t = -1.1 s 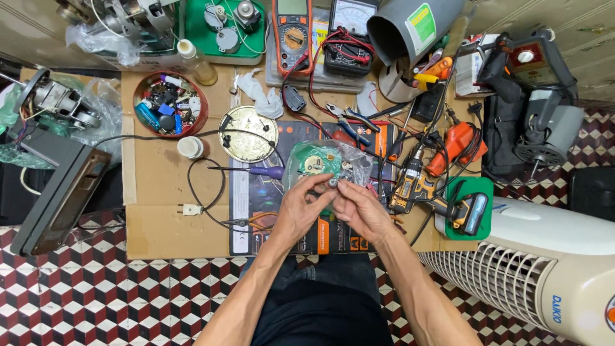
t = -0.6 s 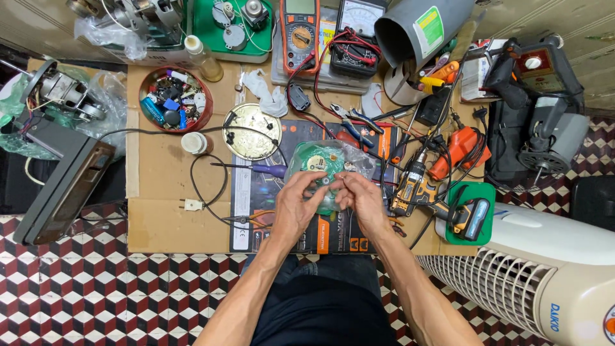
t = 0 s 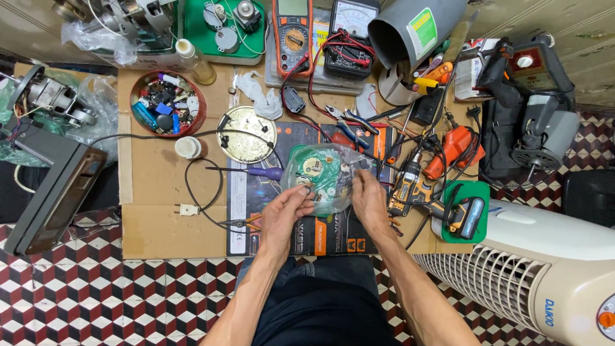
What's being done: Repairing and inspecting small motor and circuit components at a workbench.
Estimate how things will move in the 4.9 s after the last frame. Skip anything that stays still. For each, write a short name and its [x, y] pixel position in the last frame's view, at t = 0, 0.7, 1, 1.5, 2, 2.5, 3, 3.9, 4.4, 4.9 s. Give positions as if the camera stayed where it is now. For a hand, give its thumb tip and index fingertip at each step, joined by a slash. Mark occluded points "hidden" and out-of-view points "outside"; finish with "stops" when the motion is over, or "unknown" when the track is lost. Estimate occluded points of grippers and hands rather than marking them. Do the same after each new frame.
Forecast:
small round metal bushing: [308, 188] [305, 204] [309, 203] [300, 204] [329, 193] [342, 204] [336, 197] [328, 194] [347, 203] [349, 202]
small white tissue scrap: hidden hidden hidden hidden [334, 192] [345, 202] [358, 185] [333, 194] [352, 210] [353, 205]
clear plastic bag: [329, 177] [323, 175] [327, 177] [321, 177] [319, 165] stops
left hand: [303, 192]/[309, 188] [293, 203]/[299, 201] [300, 204]/[305, 202] [294, 207]/[298, 202] [325, 200]/[330, 195] [339, 210]/[340, 204] [330, 198]/[337, 192] [322, 199]/[321, 179] [341, 215]/[342, 194] [339, 206]/[341, 195]
right hand: [355, 177]/[356, 173] [328, 212]/[328, 212] [353, 184]/[359, 177] [345, 176]/[345, 177] [340, 199]/[339, 197] [358, 206]/[347, 201] [368, 196]/[366, 185] [336, 208]/[332, 201] [358, 206]/[358, 199] [355, 216]/[359, 204]

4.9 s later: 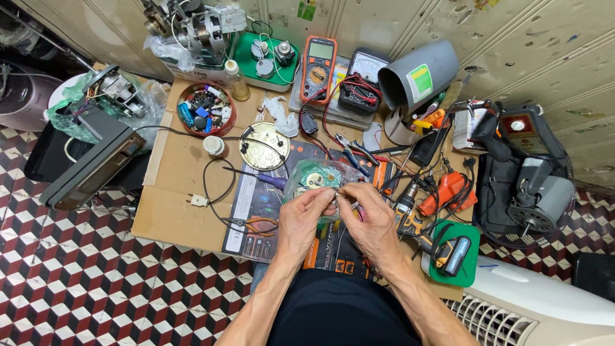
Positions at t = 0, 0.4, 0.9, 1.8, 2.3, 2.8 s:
small round metal bushing: [336, 192] [338, 193] [337, 198] [332, 209] [236, 225] [234, 217]
small white tissue scrap: [341, 199] [342, 193] [344, 195] [345, 218] [322, 182] [314, 182]
left hand: [328, 195]/[333, 191] [333, 202]/[335, 190] [339, 209]/[333, 189] [324, 217]/[331, 202] [243, 227]/[234, 223] [239, 219]/[233, 212]
right hand: [339, 201]/[343, 191] [344, 203]/[347, 195] [348, 205]/[342, 195] [345, 210]/[334, 204] [325, 188]/[328, 183] [321, 194]/[327, 188]

